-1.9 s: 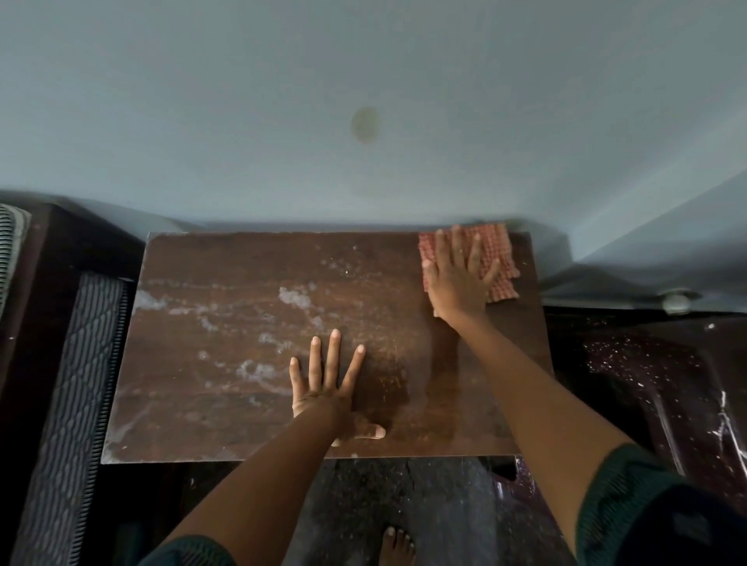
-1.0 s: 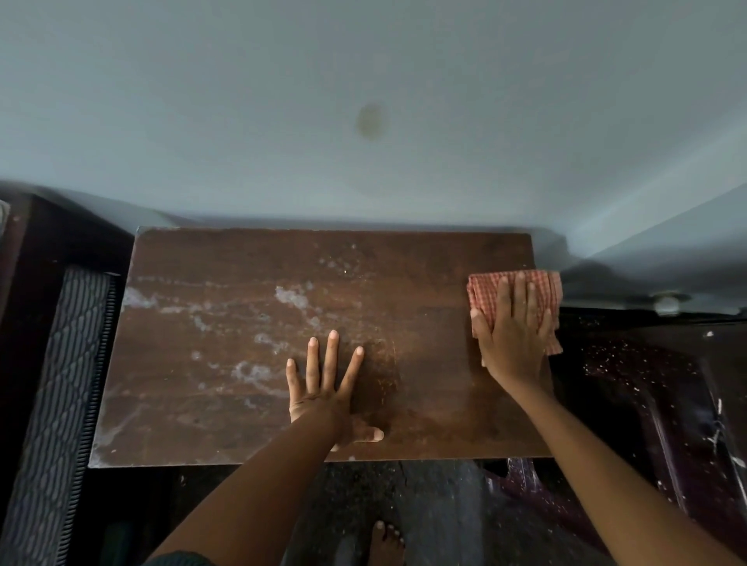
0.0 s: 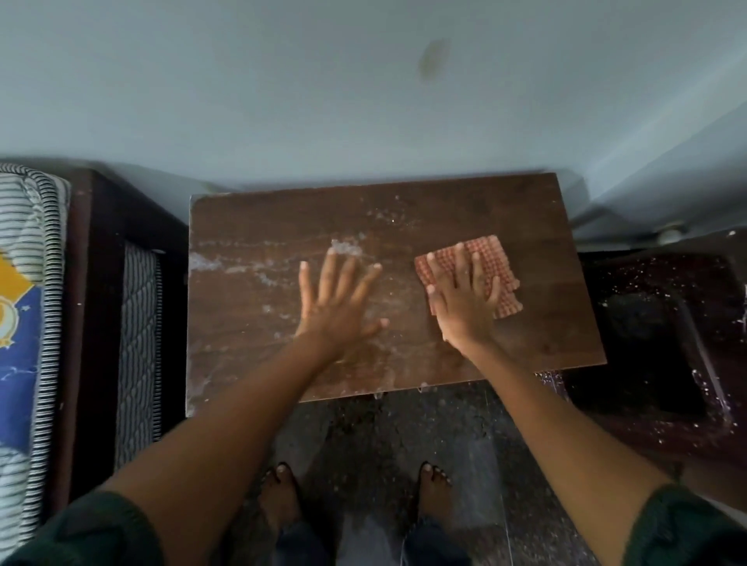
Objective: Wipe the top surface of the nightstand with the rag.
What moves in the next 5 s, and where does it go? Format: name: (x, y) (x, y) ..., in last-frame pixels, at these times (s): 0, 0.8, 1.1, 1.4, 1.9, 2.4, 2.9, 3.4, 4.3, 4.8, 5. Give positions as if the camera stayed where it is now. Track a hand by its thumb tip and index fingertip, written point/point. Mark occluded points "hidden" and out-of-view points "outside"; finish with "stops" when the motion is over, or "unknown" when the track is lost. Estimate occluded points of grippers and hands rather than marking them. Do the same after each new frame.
red and white checkered rag: (469, 278) (434, 348) (455, 318) (355, 338) (389, 276) (427, 286) (358, 281) (367, 206) (330, 257) (348, 238) (289, 238)
left hand: (391, 316)/(377, 259) (280, 352)/(262, 277) (265, 375)/(261, 278) (264, 375)/(260, 277) (263, 374)/(259, 277) stops
right hand: (431, 284)/(430, 257) (405, 382)/(394, 349) (419, 330)/(420, 297) (322, 372)/(314, 337) (349, 284)/(360, 249) (396, 304)/(395, 271) (330, 307)/(326, 278) (328, 219)/(332, 189) (296, 291)/(292, 258) (308, 243)/(314, 209) (252, 256)/(249, 224)

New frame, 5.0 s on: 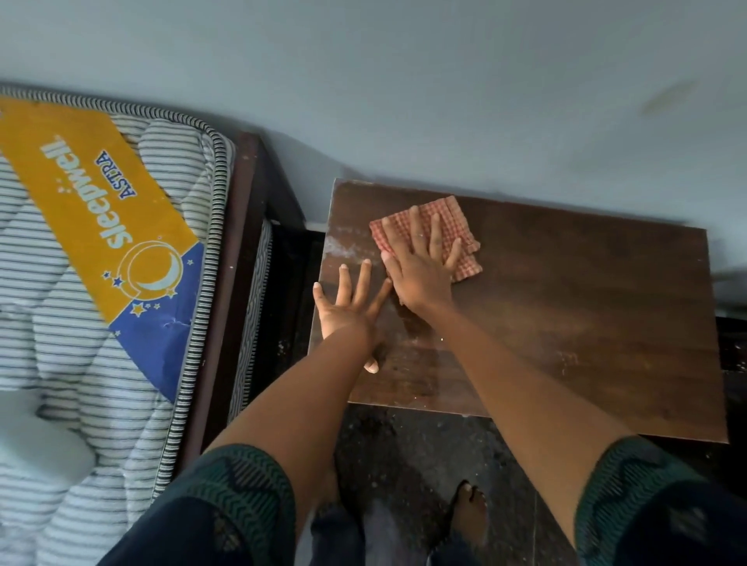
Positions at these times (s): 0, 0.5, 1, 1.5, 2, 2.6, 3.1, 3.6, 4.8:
red and white checkered rag: (426, 242) (489, 263) (456, 266) (440, 216) (389, 204) (360, 194) (362, 222) (361, 233) (372, 332)
left hand: (378, 367)/(385, 272) (315, 273)/(299, 208) (291, 271)/(290, 225) (288, 274)/(286, 243) (288, 272)/(282, 246) (285, 270)/(283, 250) (292, 279)/(272, 274) stops
right hand: (386, 252)/(388, 219) (451, 261)/(458, 230) (422, 290)/(416, 262) (403, 217)/(413, 185) (355, 222)/(353, 190) (331, 218)/(327, 183) (335, 251)/(323, 220) (334, 260)/(321, 232) (358, 370)/(330, 340)

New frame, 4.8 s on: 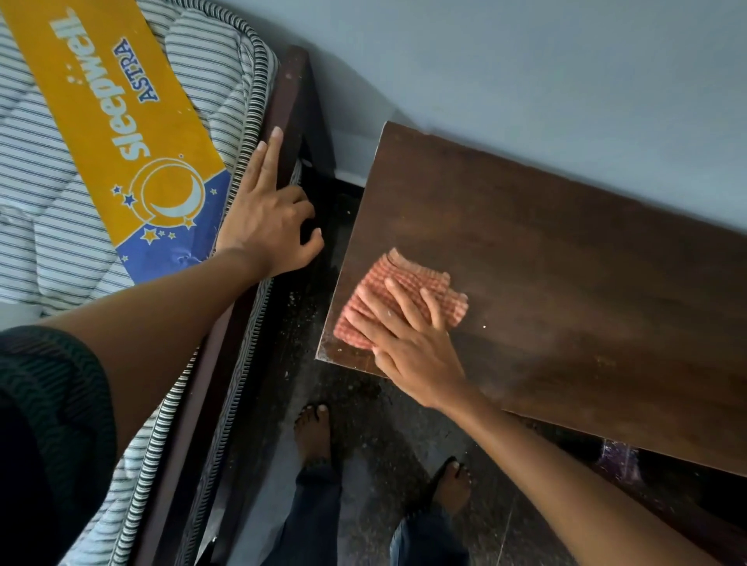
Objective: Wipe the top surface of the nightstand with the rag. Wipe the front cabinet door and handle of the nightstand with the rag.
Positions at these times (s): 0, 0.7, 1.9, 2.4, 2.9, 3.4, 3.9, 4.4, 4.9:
red and white checkered rag: (400, 302) (415, 355) (593, 387) outside (492, 340) (730, 279) (745, 358) (703, 512) (583, 470)
left hand: (321, 228)/(296, 220) (319, 227)/(296, 216) (496, 323)/(496, 289) (554, 351)/(551, 314) (437, 310)/(438, 273) (505, 309)/(504, 280) (496, 348)/(499, 320) (408, 436)/(432, 402) (554, 410)/(581, 399)
right hand: (378, 340)/(353, 304) (397, 385)/(368, 353) (546, 426)/(557, 372) outside (438, 384)/(451, 324) (675, 265)/(705, 236) (739, 353)/outside outside/(737, 488) (620, 491)/(595, 447)

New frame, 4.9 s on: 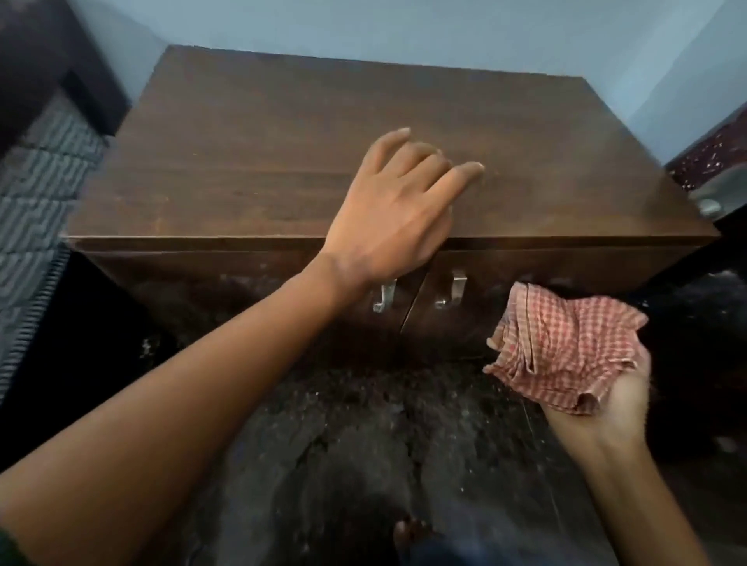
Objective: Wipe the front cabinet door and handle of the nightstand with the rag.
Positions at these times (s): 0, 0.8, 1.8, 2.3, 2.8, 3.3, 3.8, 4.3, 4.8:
red and white checkered rag: (566, 345) (592, 330) (578, 297) (650, 272) (585, 316) (517, 353) (588, 294) (506, 365) (604, 294)
left hand: (440, 198)/(463, 173) (483, 236)/(486, 224) (482, 245)/(487, 227) (476, 262)/(485, 227) (480, 259)/(481, 227) (478, 257)/(483, 224) stops
right hand: (621, 337)/(557, 304) (578, 326)/(662, 309) (562, 301)/(583, 275) (647, 280)/(675, 245) (592, 309)/(623, 293) (526, 344)/(541, 322) (597, 291)/(629, 267) (516, 357)/(515, 348) (613, 285)/(659, 267)

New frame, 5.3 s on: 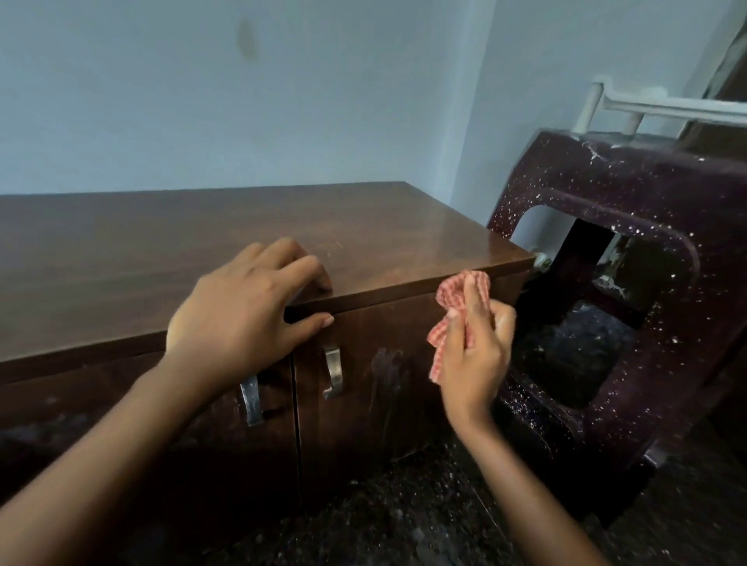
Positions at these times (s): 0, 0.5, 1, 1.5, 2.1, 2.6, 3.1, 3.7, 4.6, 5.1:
red and white checkered rag: (460, 317) (445, 324) (391, 317) (509, 316) (421, 350) (393, 351) (437, 358) (453, 363) (440, 420) (430, 446)
left hand: (333, 318)/(327, 287) (333, 314)/(325, 285) (324, 316)/(328, 284) (326, 317)/(330, 283) (325, 313)/(326, 282) (315, 320)/(327, 287) (316, 324)/(331, 282) (324, 322)/(334, 284) stops
right hand: (455, 311)/(479, 276) (443, 326)/(442, 290) (391, 328)/(381, 294) (509, 307)/(522, 276) (418, 352)/(418, 320) (390, 363)/(374, 336) (436, 354)/(430, 332) (451, 357)/(459, 331) (434, 415)/(443, 396) (432, 435)/(444, 421)

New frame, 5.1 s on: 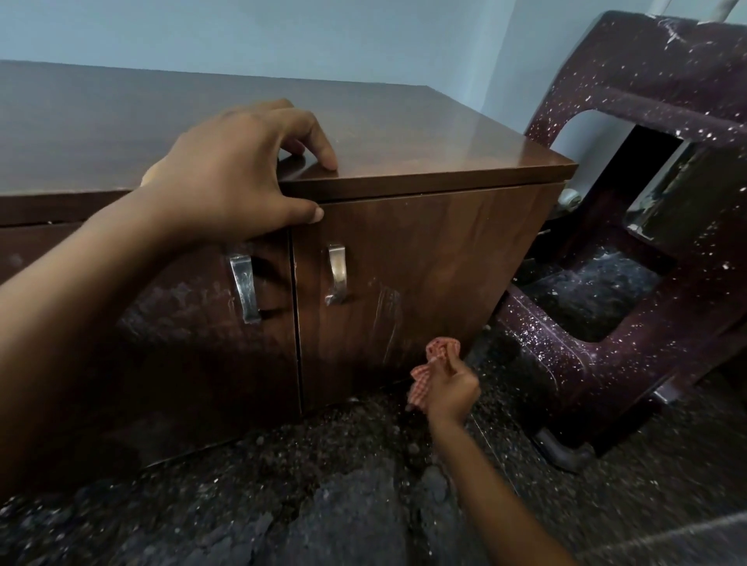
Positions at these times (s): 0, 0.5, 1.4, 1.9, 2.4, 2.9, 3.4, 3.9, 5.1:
red and white checkered rag: (433, 371) (399, 400) (391, 393) (400, 392) (406, 389) (363, 404) (351, 406) (338, 414) (303, 392)
left hand: (331, 209)/(342, 163) (330, 208)/(338, 161) (332, 204)/(351, 174) (320, 380)/(338, 361) (310, 400)/(315, 382) (294, 420)/(300, 403) (278, 434)/(288, 421) (247, 448)/(254, 451) (244, 463)/(251, 465)
right hand: (436, 360)/(449, 349) (405, 380)/(413, 371) (396, 375)/(405, 363) (401, 375)/(409, 365) (411, 378)/(415, 365) (365, 390)/(378, 372) (351, 395)/(364, 377) (334, 401)/(350, 390) (307, 369)/(319, 366)

